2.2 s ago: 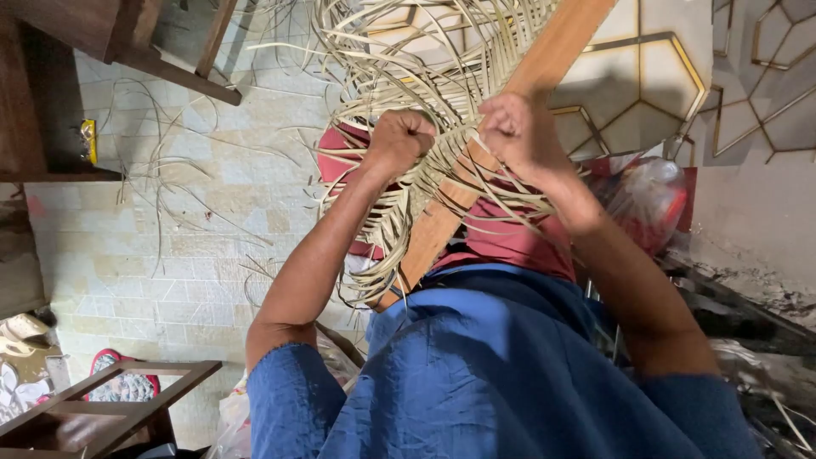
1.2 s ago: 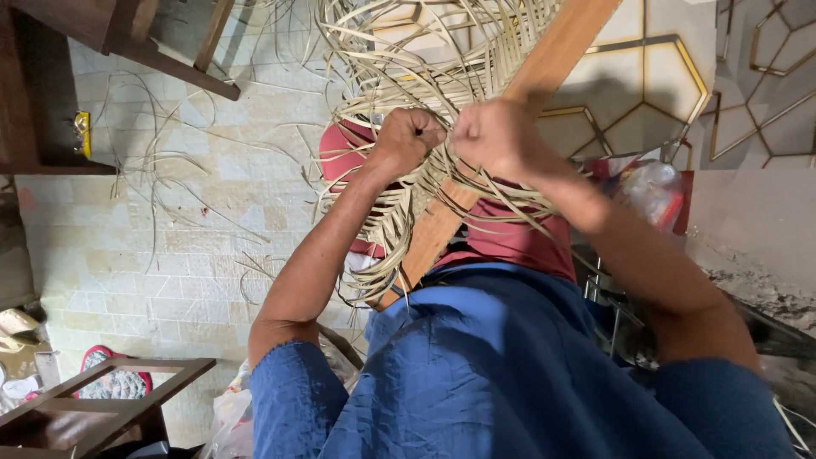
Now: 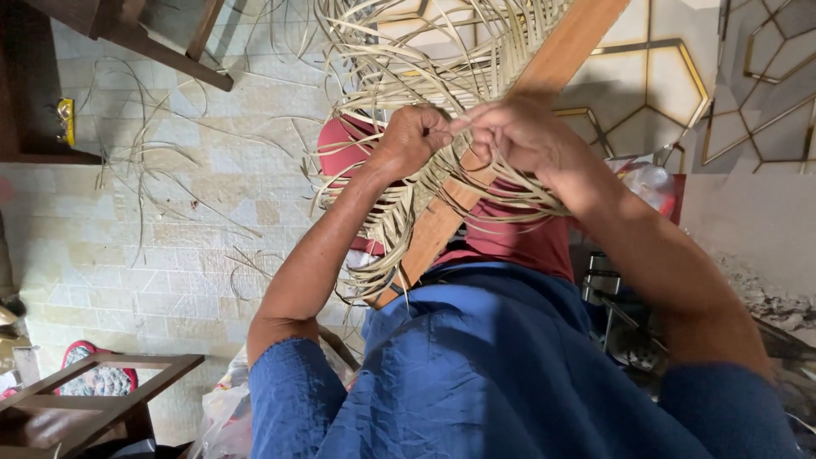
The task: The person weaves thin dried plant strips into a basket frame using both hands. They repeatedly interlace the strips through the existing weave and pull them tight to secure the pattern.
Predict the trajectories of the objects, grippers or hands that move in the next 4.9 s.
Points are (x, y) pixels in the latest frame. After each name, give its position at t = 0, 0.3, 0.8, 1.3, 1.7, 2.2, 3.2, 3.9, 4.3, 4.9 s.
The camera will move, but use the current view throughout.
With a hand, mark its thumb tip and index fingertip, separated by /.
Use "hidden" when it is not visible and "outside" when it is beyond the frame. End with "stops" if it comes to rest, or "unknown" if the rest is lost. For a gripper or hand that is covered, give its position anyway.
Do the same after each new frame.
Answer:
left hand: (453, 140)/(450, 137) (442, 137)/(426, 142) (452, 138)/(444, 144) (451, 136)/(438, 144) (454, 134)/(445, 138) (448, 137)/(439, 143) (464, 132)/(450, 138) (458, 134)/(447, 135) (474, 126)/(453, 136) (470, 129)/(464, 132)
right hand: (471, 125)/(456, 128) (471, 103)/(458, 102) (457, 146)/(467, 145) (468, 143)/(481, 140) (467, 126)/(464, 127) (467, 113)/(466, 114) (473, 145)/(478, 144) (476, 101)/(478, 109) (477, 127)/(488, 131) (497, 149)/(514, 157)

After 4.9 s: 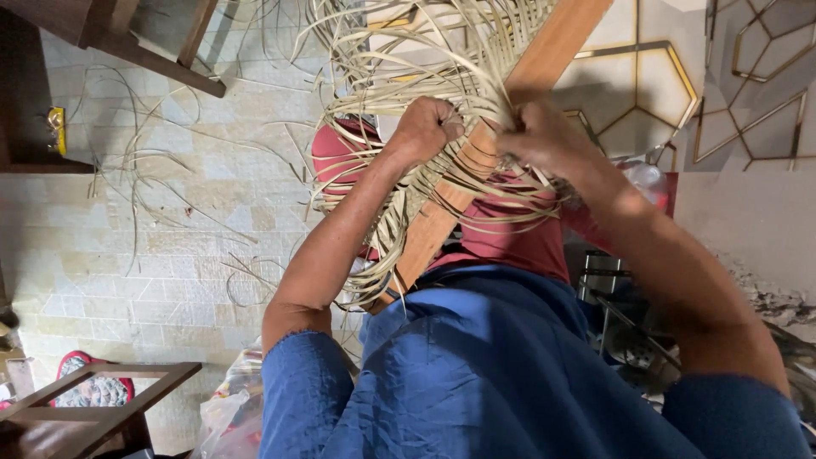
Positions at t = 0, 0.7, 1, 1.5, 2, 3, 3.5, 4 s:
left hand: (463, 130)/(456, 134) (460, 132)/(445, 131) (463, 123)/(457, 122) (461, 112)/(454, 127) (470, 130)/(462, 129) (474, 127)/(468, 116) (422, 13)/(441, 18) outside/(365, 1)
right hand: (489, 150)/(507, 158) (472, 83)/(474, 90) (469, 103)/(491, 109) (474, 103)/(483, 114) (584, 123)/(615, 120) (484, 193)/(506, 147) (513, 214)/(505, 216) (601, 209)/(607, 210)

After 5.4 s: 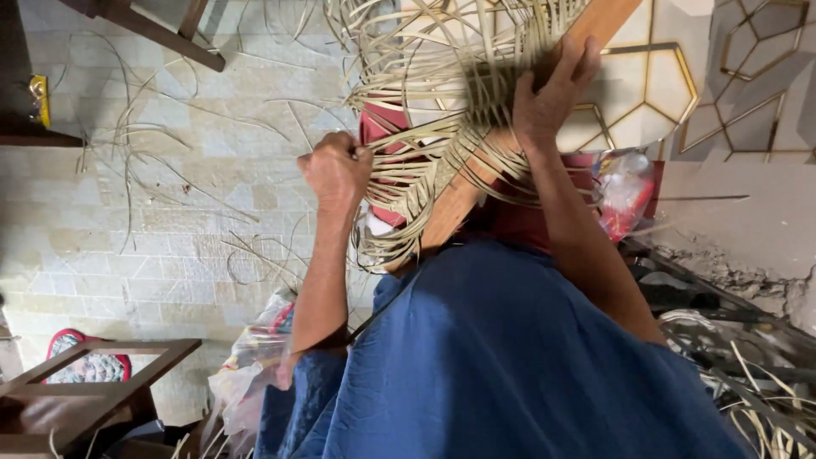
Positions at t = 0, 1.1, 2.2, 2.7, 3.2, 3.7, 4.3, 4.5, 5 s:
woven panel of dried plant strips: (456, 112) (477, 111) (471, 101) (469, 99) (473, 99) (473, 99) (473, 109) (473, 106) (467, 98)
left hand: (353, 150)/(357, 156) (485, 142)/(453, 153) (475, 142)/(469, 133) (481, 130)/(460, 128) (481, 122)/(478, 123) (482, 118)/(487, 109) (243, 132)/(214, 141) (448, 114)/(450, 129) (479, 132)/(480, 135)
right hand: (533, 78)/(562, 38) (540, 87)/(601, 59) (543, 98)/(556, 94) (485, 123)/(485, 125) (489, 133)/(492, 123) (483, 136)/(481, 127) (504, 118)/(497, 99) (502, 117)/(500, 108) (507, 121)/(502, 106)

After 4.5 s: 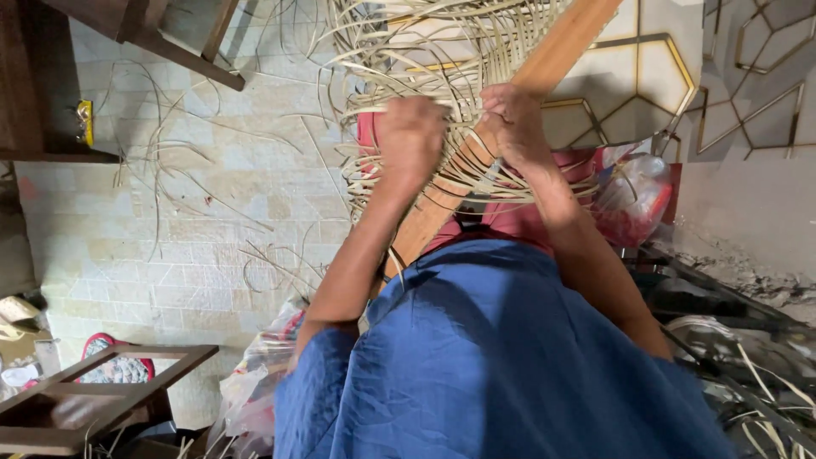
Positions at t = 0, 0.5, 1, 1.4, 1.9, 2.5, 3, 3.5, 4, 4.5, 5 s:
left hand: (424, 106)/(429, 122) (462, 127)/(463, 130) (343, 162)/(357, 171) (350, 140)/(347, 131) (439, 138)/(430, 139) (421, 137)/(430, 141) (436, 138)/(430, 147) (441, 135)/(438, 139) (444, 142)/(435, 142) (428, 137)/(425, 151) (440, 133)/(443, 139)
right hand: (482, 110)/(481, 101) (487, 113)/(481, 99) (493, 109)/(487, 99) (490, 113)/(488, 93) (492, 111)/(490, 93) (432, 107)/(435, 120) (434, 149)/(446, 154) (452, 143)/(457, 149) (457, 100)/(442, 101) (441, 116)/(441, 118) (445, 122)/(460, 133)

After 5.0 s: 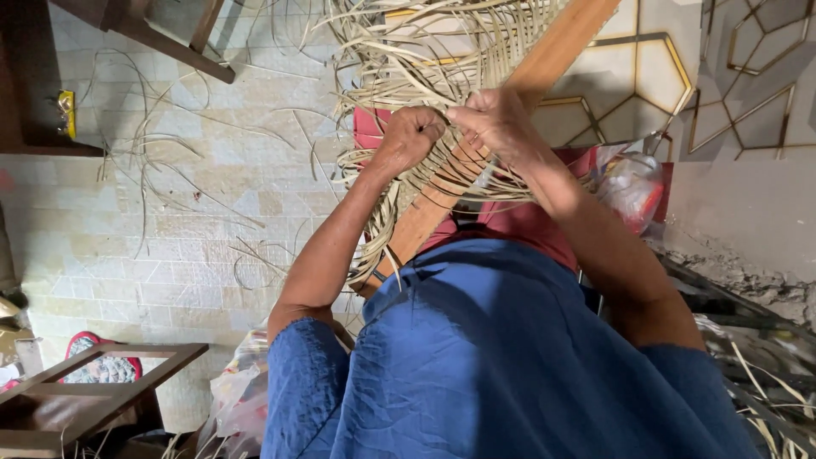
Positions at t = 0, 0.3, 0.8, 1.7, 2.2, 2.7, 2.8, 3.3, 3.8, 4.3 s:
left hand: (440, 129)/(443, 135) (436, 129)/(435, 138) (445, 128)/(435, 139) (447, 135)/(433, 135) (440, 127)/(435, 139) (447, 130)/(430, 138) (450, 130)/(433, 136) (450, 130)/(443, 136) (451, 127)/(439, 136) (464, 123)/(448, 133)
right hand: (447, 118)/(462, 130) (440, 137)/(452, 138) (454, 131)/(471, 140) (462, 97)/(463, 102) (453, 139)/(462, 141) (467, 156)/(485, 157) (464, 147)/(476, 152) (474, 119)/(465, 119) (464, 102)/(471, 107) (459, 130)/(471, 126)

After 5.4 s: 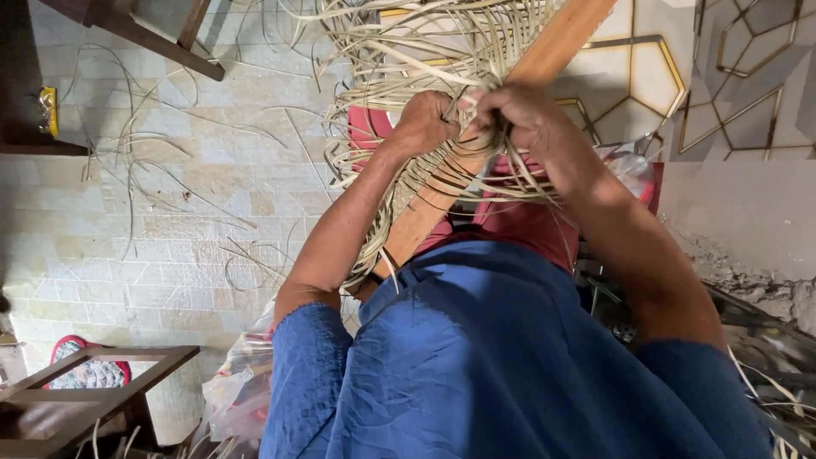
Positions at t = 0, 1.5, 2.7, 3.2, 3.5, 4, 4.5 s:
left hand: (451, 133)/(445, 131) (467, 123)/(464, 122) (406, 16)/(375, 7) (457, 127)/(433, 141) (449, 130)/(431, 135) (462, 101)/(467, 94) (238, 80)/(199, 86)
right hand: (476, 117)/(474, 112) (614, 110)/(657, 81) (489, 148)/(507, 168) (476, 115)/(474, 124) (466, 126)/(474, 123) (473, 125)/(477, 116) (491, 114)/(491, 115)

